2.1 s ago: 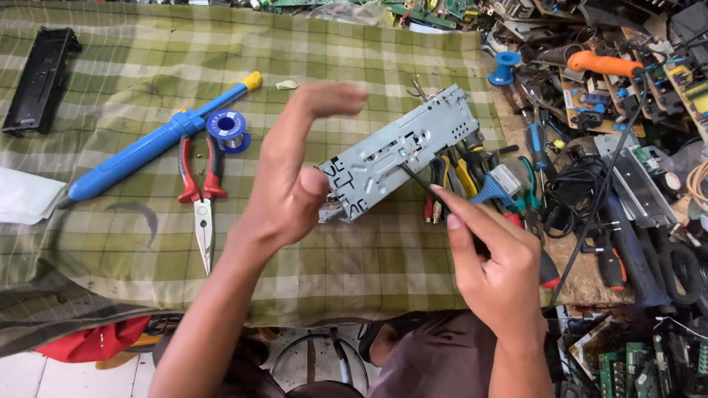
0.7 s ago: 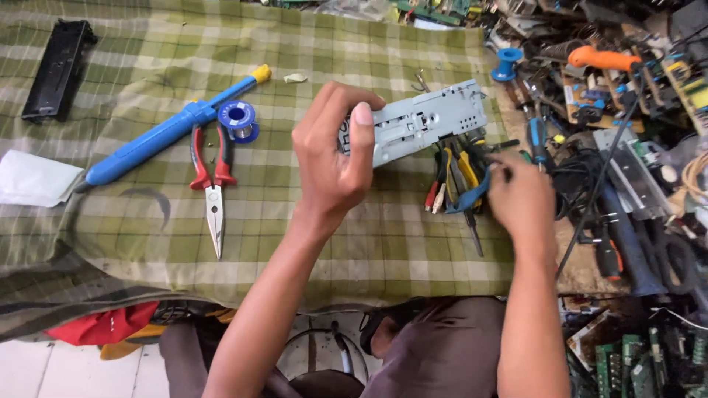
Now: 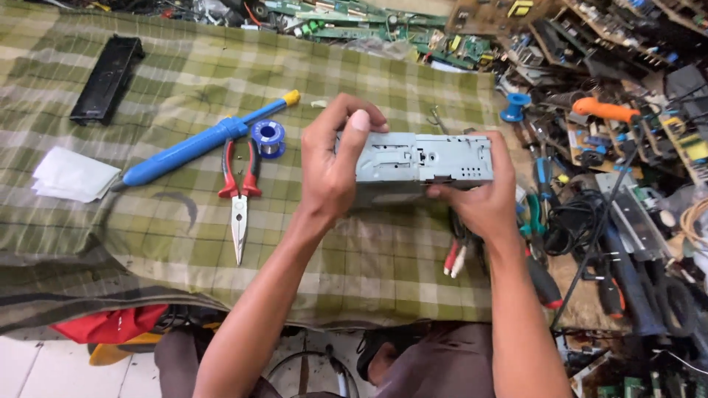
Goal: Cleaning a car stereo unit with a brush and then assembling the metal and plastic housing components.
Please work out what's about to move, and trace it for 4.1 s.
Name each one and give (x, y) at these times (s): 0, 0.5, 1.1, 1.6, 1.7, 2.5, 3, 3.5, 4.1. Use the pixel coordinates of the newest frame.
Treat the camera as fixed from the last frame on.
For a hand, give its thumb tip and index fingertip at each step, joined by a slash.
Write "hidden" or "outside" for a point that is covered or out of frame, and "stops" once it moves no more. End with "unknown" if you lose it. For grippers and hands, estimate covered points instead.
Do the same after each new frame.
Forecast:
silver metal car stereo unit: (418, 166) (398, 173) (408, 164) (415, 160) (411, 163) (423, 162) (431, 165) (433, 165) (437, 173)
left hand: (366, 115)/(386, 123) (251, 90)/(301, 63) (327, 113)/(371, 109) (333, 123)/(344, 101) (328, 112)/(346, 95) (342, 119)/(359, 101) (354, 112)/(398, 110) (368, 105)/(406, 115) (361, 132)/(389, 117)
right hand: (424, 192)/(464, 142) (429, 178)/(482, 133) (435, 169)/(489, 131) (439, 163)/(492, 130) (438, 164)/(491, 131) (439, 167)/(493, 135) (445, 172)/(500, 134) (449, 172)/(483, 157) (455, 168)/(485, 151)

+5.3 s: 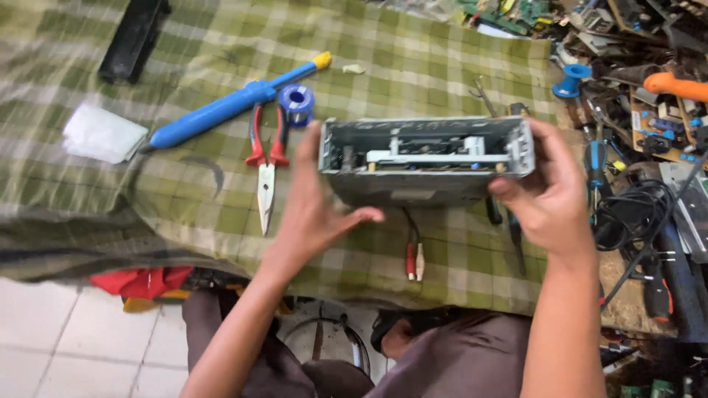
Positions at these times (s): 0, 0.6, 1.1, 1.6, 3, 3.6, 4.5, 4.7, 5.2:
silver metal car stereo unit: (426, 158) (432, 141) (463, 163) (486, 188) (413, 190) (465, 156) (403, 210) stops
black plastic faceplate: (133, 36) (133, 36) (133, 36) (133, 36) (133, 36) (133, 36) (133, 36) (133, 36) (133, 12)
left hand: (384, 211)/(319, 122) (403, 188)/(366, 123) (468, 240)/(398, 90) (481, 249)/(443, 108) (370, 217)/(343, 130) (387, 214)/(393, 82) (337, 280)/(336, 198) (307, 257)/(310, 180) (153, 38)/(98, 31)
right hand: (495, 180)/(516, 121) (509, 166)/(520, 115) (580, 189)/(514, 61) outside/(674, 64) (538, 155)/(463, 135) (606, 154)/(538, 141) (458, 232)/(430, 191) (432, 246)/(428, 192) (404, 275)/(416, 189)

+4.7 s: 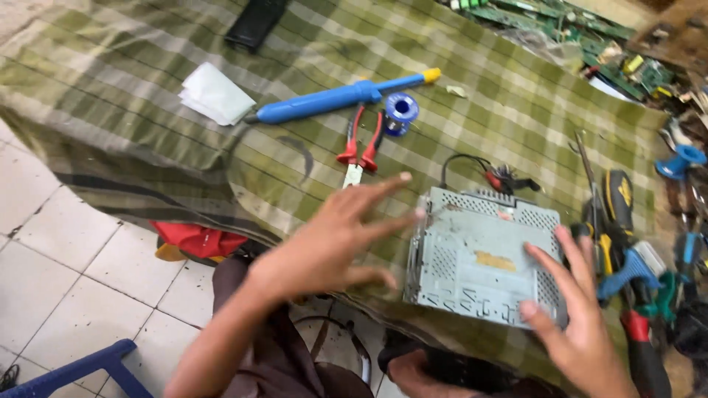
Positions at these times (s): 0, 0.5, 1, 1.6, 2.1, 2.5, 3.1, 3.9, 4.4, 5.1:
silver metal car stereo unit: (487, 256) (485, 257) (485, 219) (503, 200) (503, 200) (506, 211) (517, 209) (541, 184) (536, 149) (540, 127)
black plastic faceplate: (257, 20) outside (347, 61) (446, 300) (668, 249) (679, 251) outside outside (636, 138) (565, 160)
left hand: (395, 283)/(423, 209) (285, 28)/(239, 10) (326, 67)/(336, 59) (442, 317)/(447, 271) (421, 259)/(470, 217) (444, 264)/(504, 224) (464, 274)/(502, 235) (491, 232)/(528, 157) (498, 210)/(523, 146) (502, 185)/(501, 123)
right hand: (525, 309)/(528, 250) (477, 326)/(516, 243) (502, 275)/(493, 230) (454, 286)/(458, 261) (641, 285)/(691, 235) (675, 304)/(678, 239) outside (637, 213)/(648, 199) (621, 147)/(635, 141) (577, 158)/(589, 121)

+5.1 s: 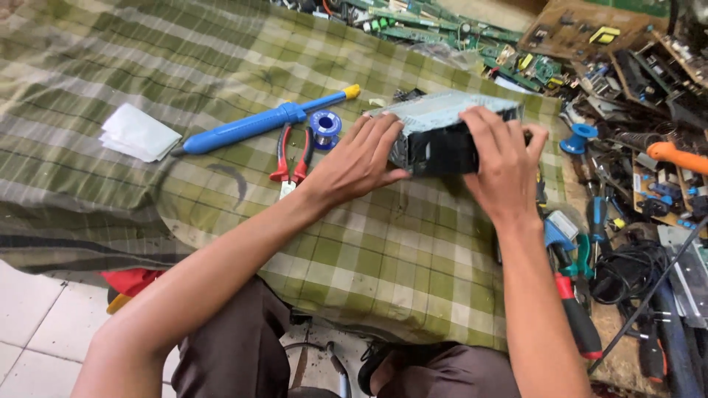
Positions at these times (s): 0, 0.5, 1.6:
silver metal car stereo unit: (442, 124) (430, 164) (433, 160)
black plastic faceplate: (456, 148) (466, 176) (452, 171)
left hand: (412, 178)/(401, 124) (396, 199)/(388, 137) (391, 187)/(379, 130)
right hand: (469, 146)/(466, 113) (452, 191)/(468, 139) (465, 172)/(470, 151)

